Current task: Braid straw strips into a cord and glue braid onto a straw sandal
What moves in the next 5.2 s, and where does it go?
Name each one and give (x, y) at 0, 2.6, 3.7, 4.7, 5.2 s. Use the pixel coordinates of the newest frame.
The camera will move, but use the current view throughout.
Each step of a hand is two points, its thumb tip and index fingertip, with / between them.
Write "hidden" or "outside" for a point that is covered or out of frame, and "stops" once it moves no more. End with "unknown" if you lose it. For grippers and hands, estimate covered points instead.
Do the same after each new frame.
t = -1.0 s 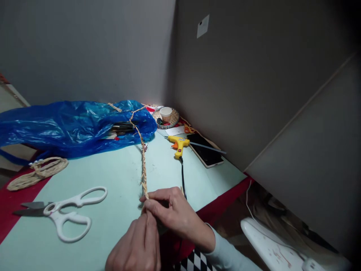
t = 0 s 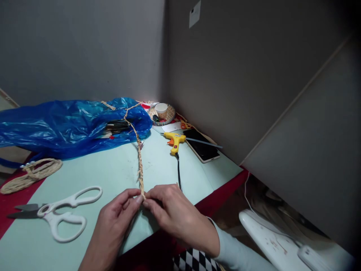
left hand: (143, 196)/(144, 194) (134, 207)/(131, 205) (147, 200)/(145, 196) (137, 209)/(135, 207) unknown
right hand: (146, 202)/(147, 214) (139, 199)/(134, 217) (151, 216)/(143, 220) (142, 204)/(143, 213) (144, 205)/(141, 212)

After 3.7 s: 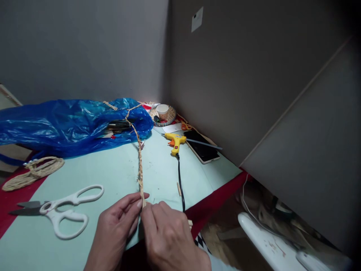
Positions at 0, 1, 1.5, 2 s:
left hand: (148, 199)/(146, 196) (139, 208)/(137, 206) unknown
right hand: (152, 214)/(144, 219) (143, 203)/(144, 212) (145, 204)/(143, 211) (139, 203)/(142, 208)

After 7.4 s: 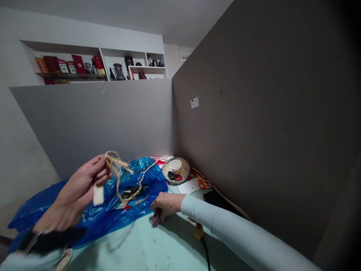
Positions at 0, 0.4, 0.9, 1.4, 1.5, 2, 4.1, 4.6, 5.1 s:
braided straw cord: (120, 192) (159, 194) (167, 189) (168, 187) (168, 186) (169, 187) (149, 159) (168, 196) (170, 196)
left hand: (113, 150)/(112, 154) (146, 203)/(147, 205) (153, 222)/(153, 223) (156, 223)/(155, 221) (157, 222)/(156, 220) (160, 223)/(158, 222) unknown
right hand: (162, 224)/(160, 216) (155, 221)/(158, 216) (162, 221)/(159, 218) (163, 219)/(153, 214) (163, 218)/(153, 214) (164, 219)/(155, 214) (139, 114)/(134, 111) (162, 151)/(162, 147) (167, 215)/(164, 213)

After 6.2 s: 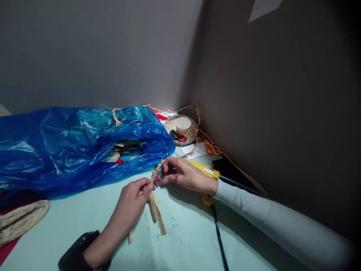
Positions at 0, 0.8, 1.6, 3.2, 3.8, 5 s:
braided straw cord: (161, 163) (162, 165) (165, 163) hidden (168, 161) (167, 161)
loose straw strip: (237, 167) (237, 167) (237, 167) (237, 167) (224, 152) (167, 195)
left hand: (154, 184)/(151, 195) (152, 187)/(155, 193) (162, 190)/(159, 200) unknown
right hand: (163, 181)/(167, 173) (164, 179)/(171, 173) (167, 202)/(168, 210) (187, 200)/(189, 202) (224, 161)/(225, 155) (169, 202)/(176, 211)

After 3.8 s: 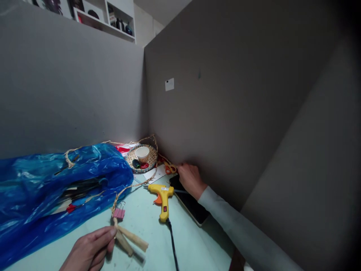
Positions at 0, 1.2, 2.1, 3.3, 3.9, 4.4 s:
loose straw strip: (176, 170) (128, 228) (169, 239) outside outside outside
left hand: (125, 227)/(115, 244) (124, 226)/(120, 242) (120, 227)/(116, 240) (116, 234)/(114, 243) (127, 256)/(131, 259) (126, 226)/(122, 242)
right hand: (173, 177)/(175, 172) (126, 232)/(135, 240) (118, 261)/(113, 260) (122, 231)/(120, 245) (121, 234)/(116, 249) (125, 232)/(114, 252)

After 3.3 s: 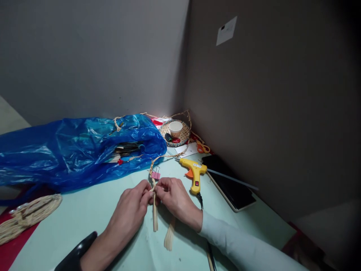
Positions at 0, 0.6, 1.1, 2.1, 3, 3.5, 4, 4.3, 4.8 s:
loose straw strip: (170, 230) (181, 233) (186, 231) (163, 238) (151, 249) outside (140, 250) (127, 250) outside
left hand: (153, 190)/(152, 196) (162, 209)/(165, 212) (162, 187)/(158, 197) (158, 189)/(156, 200) (152, 195)/(153, 200) (157, 212)/(163, 217) (165, 196)/(162, 199) (163, 197)/(159, 202) (161, 192)/(154, 206)
right hand: (158, 189)/(156, 199) (157, 191)/(153, 201) (160, 191)/(152, 202) (155, 197)/(156, 197) (159, 193)/(160, 202) (157, 195)/(157, 204) (159, 192)/(155, 201) (162, 194)/(159, 204) (166, 196)/(167, 203)

